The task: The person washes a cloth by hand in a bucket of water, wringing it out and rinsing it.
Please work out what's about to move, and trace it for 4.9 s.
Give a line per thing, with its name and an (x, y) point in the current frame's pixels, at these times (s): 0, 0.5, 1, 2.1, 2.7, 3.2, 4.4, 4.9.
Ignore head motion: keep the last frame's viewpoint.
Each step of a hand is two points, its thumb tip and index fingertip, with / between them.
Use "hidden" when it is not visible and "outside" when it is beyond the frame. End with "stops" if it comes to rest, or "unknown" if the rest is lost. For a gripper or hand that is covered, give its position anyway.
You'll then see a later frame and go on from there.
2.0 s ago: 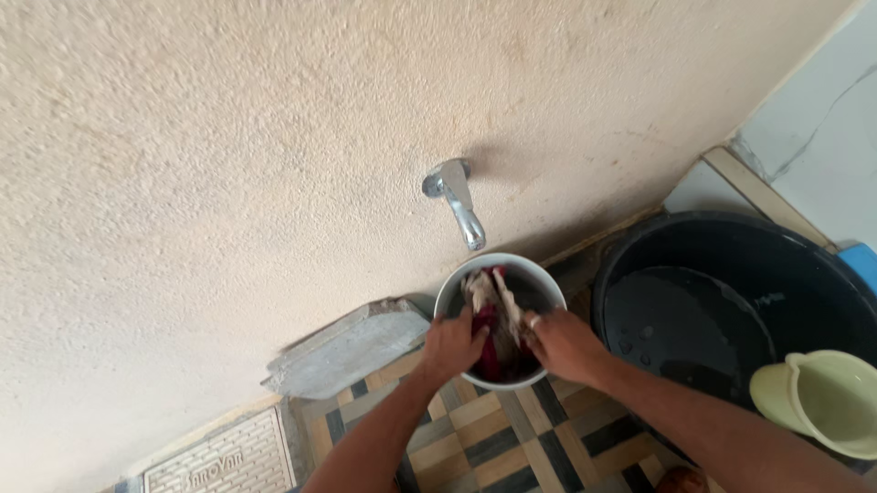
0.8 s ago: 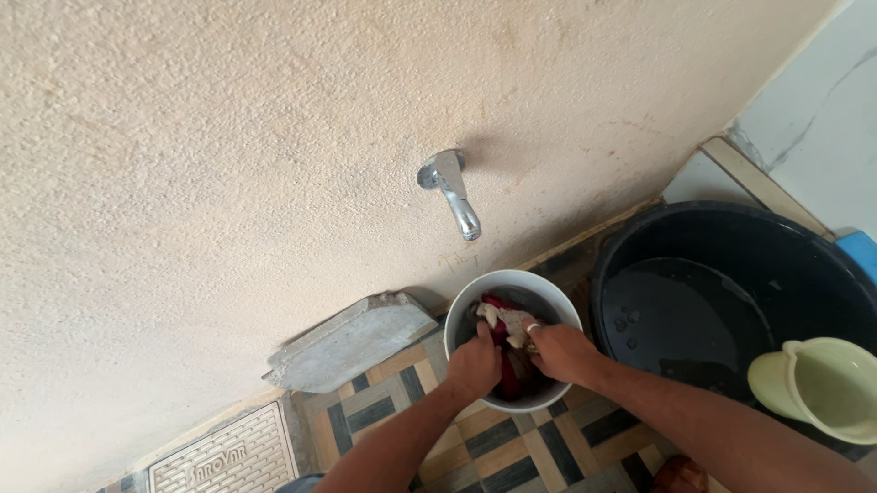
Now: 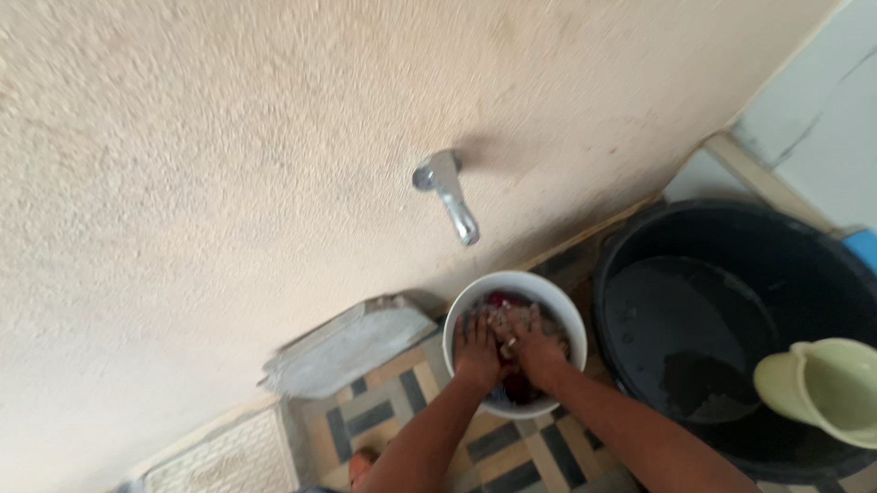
red and beige striped knitted cloth: (510, 340) (506, 341) (510, 347) (498, 355) (504, 360) (512, 353) (511, 361) (497, 359)
left hand: (516, 368)/(492, 319) (504, 343)/(494, 323) (505, 334)/(495, 319) (454, 317)/(459, 270) (461, 311)/(486, 270) (470, 314)/(485, 270) (460, 325)/(483, 274) (463, 318)/(484, 271)
right hand: (524, 363)/(493, 320) (506, 361)/(503, 341) (510, 343)/(507, 319) (509, 331)/(507, 322) (507, 333)/(510, 322) (505, 317)/(507, 306) (527, 347)/(521, 333) (509, 347)/(501, 332)

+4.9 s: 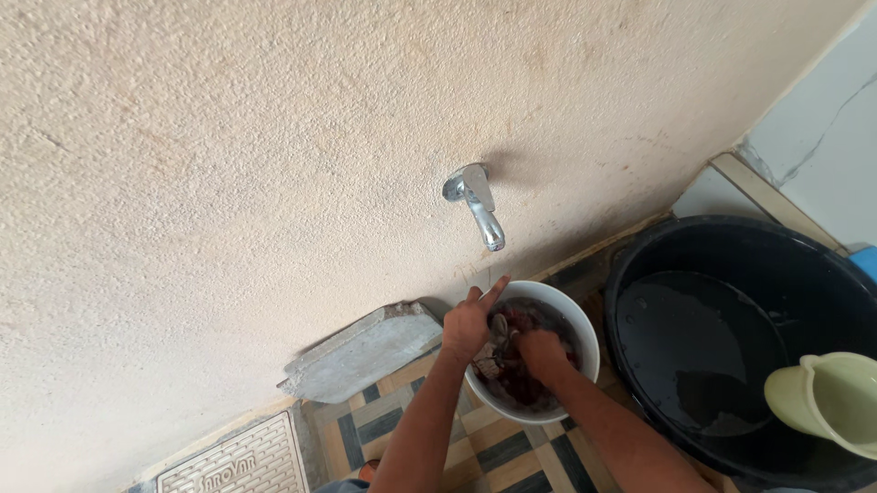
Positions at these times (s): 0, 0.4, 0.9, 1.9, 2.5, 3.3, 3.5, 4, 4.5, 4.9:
red and beige striped knitted cloth: (513, 362) (511, 362) (511, 362) (543, 339) (527, 332) (521, 321) (518, 328) (521, 313) (553, 331) (564, 326)
left hand: (484, 319)/(506, 273) (486, 325)/(507, 274) (482, 323)/(504, 273) (521, 335)/(514, 307) (509, 302)/(502, 300) (499, 292)/(488, 289) (486, 290)/(480, 287) (461, 294)/(465, 279) (465, 289)/(470, 271) (465, 266)/(480, 256)
right hand: (525, 351)/(517, 336) (521, 339)/(514, 328) (525, 371)/(527, 361) (526, 301)/(532, 293) (536, 348)/(541, 316) (591, 282)/(569, 249) (597, 290)/(571, 271) (575, 269)/(590, 249) (593, 299)/(598, 297) (610, 285)/(616, 279)

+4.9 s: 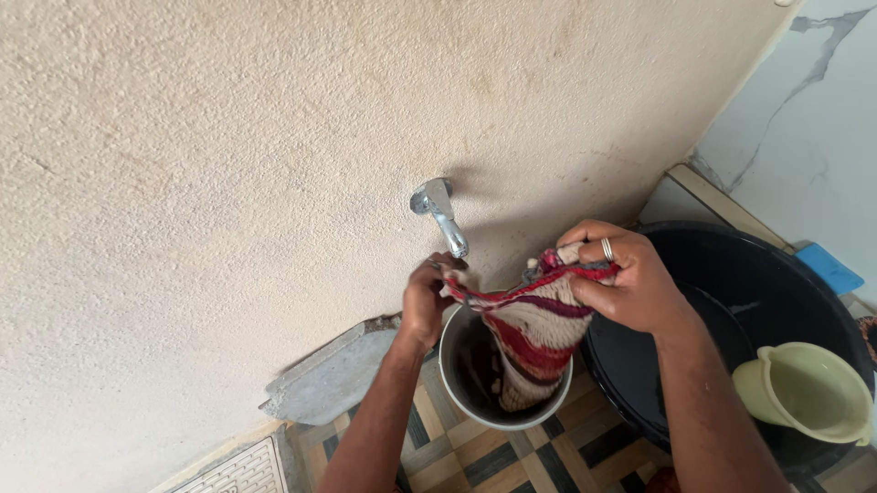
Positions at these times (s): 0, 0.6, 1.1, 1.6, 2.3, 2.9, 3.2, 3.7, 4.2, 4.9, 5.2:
red and beige striped knitted cloth: (534, 323) (520, 324) (529, 313) (535, 306) (522, 344) (516, 348) (523, 345) (520, 329) (547, 300) (554, 301) (561, 296)
left hand: (443, 272)/(457, 262) (479, 282)/(471, 258) (511, 296)/(513, 288) (489, 295)/(478, 273) (493, 295)/(489, 289) (490, 272)/(528, 280) (481, 269)/(513, 285) (493, 262)/(498, 273) (536, 359)/(543, 299) (530, 381)/(530, 309) (535, 377)/(531, 322)
right hand: (571, 282)/(576, 276) (549, 281)/(552, 234) (552, 240)/(553, 227) (588, 221)/(582, 216) (549, 251)/(525, 294) (520, 269)/(519, 235) (514, 255)/(510, 224) (506, 344)/(494, 275) (538, 302)/(536, 248) (546, 311)/(536, 245) (550, 305)/(539, 253)

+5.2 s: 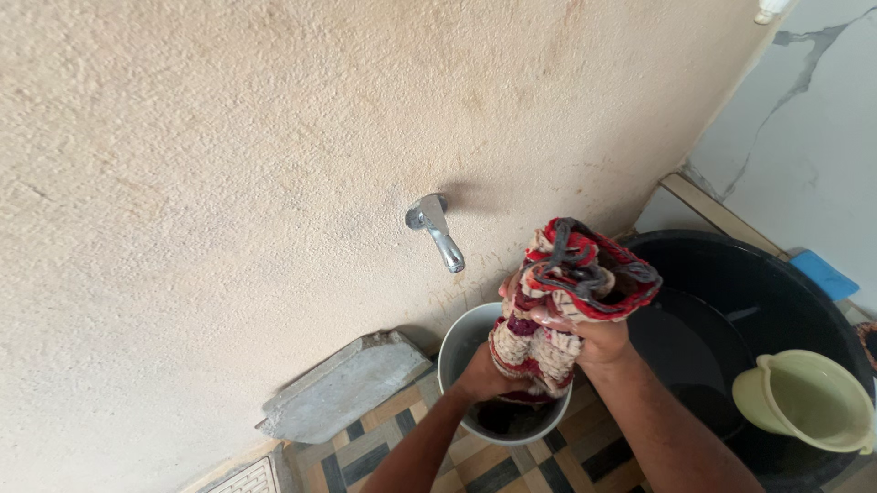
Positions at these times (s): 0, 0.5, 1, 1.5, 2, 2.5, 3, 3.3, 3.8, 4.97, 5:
red and beige striped knitted cloth: (556, 308) (498, 325) (517, 363) (511, 366) (508, 373) (499, 352) (500, 318) (491, 318) (497, 373) stops
left hand: (535, 391)/(530, 335) (525, 375)/(504, 341) (486, 355)/(479, 314) (463, 326)/(466, 308) (458, 330)/(462, 311) (461, 323)/(461, 311) (455, 337)/(457, 317) (458, 334)/(452, 320) (466, 348)/(460, 311) (461, 338)/(462, 317) (461, 338)/(462, 317)
right hand: (543, 321)/(530, 269) (482, 347)/(473, 292) (523, 360)/(510, 331) (498, 376)/(496, 364) (483, 394)/(485, 367) (500, 349)/(503, 325) (513, 315)/(516, 276) (514, 310)/(508, 259) (489, 378)/(493, 341) (514, 405)/(507, 367) (512, 401)/(506, 367)

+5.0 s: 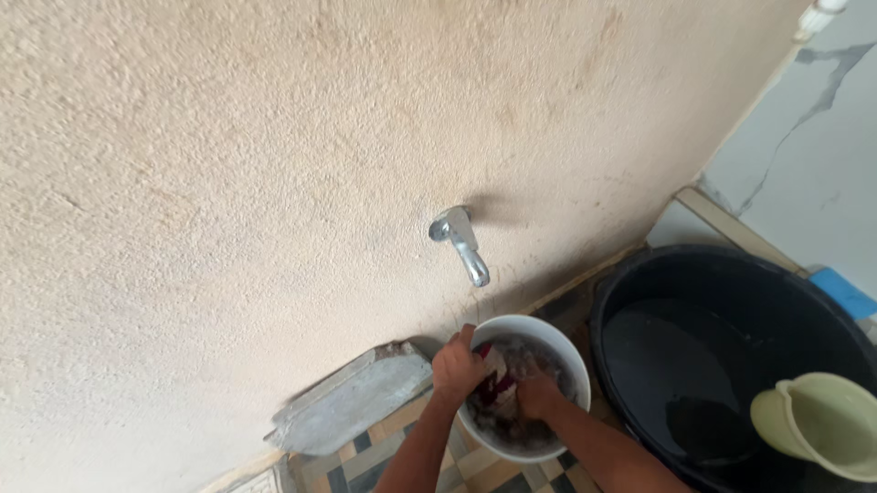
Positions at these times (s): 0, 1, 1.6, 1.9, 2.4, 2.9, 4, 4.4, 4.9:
red and beige striped knitted cloth: (504, 386) (509, 380) (507, 346) (503, 344) (513, 382) (510, 402) (501, 370) (498, 352) (489, 343)
left hand: (471, 353)/(473, 332) (471, 353)/(473, 326) (483, 347)/(469, 342) (475, 348)/(464, 330) (484, 351)/(476, 335) (466, 355)/(471, 325) (473, 346)/(471, 323) (472, 344)/(465, 338) (469, 339)/(464, 317)
right hand: (520, 420)/(514, 384) (531, 379)/(525, 368) (527, 354)/(520, 310) (542, 361)/(532, 310) (546, 370)/(515, 350) (520, 399)/(511, 381) (522, 360)/(497, 347) (542, 354)/(497, 313) (533, 339)/(492, 278)

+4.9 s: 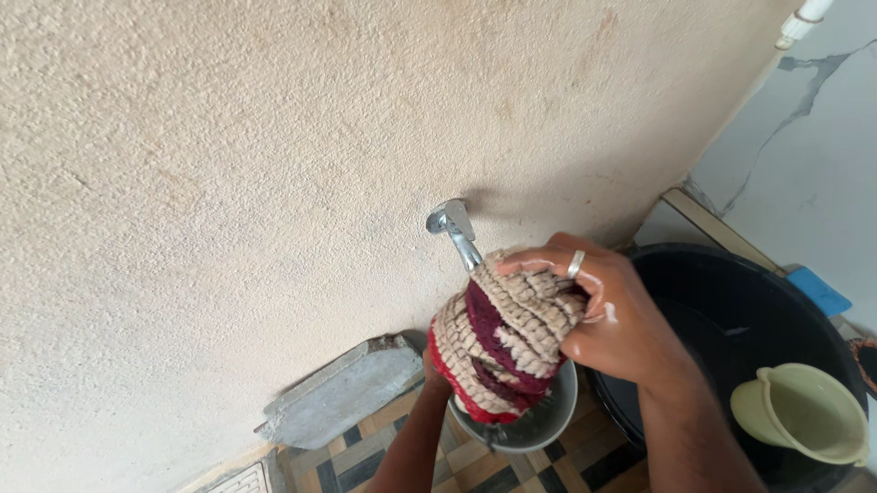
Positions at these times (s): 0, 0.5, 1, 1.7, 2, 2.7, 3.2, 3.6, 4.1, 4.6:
red and beige striped knitted cloth: (504, 336) (504, 371) (510, 392) (512, 394) (510, 402) (515, 398) (508, 396) (508, 377) (536, 361) (533, 369)
left hand: (468, 337)/(463, 316) (469, 349)/(469, 324) (461, 350)/(468, 324) (464, 357)/(470, 308) (516, 405)/(489, 348) (511, 417)/(497, 388) (501, 405)/(496, 385) (506, 371)/(501, 343) (509, 363)/(514, 312) (514, 358)/(514, 326)
right hand: (544, 334)/(506, 272) (522, 357)/(498, 328) (510, 390)/(507, 374) (530, 367)/(511, 335) (523, 404)/(505, 356) (521, 402)/(509, 373) (510, 387)/(508, 368) (515, 366)/(511, 342) (529, 355)/(527, 301) (528, 353)/(523, 306)

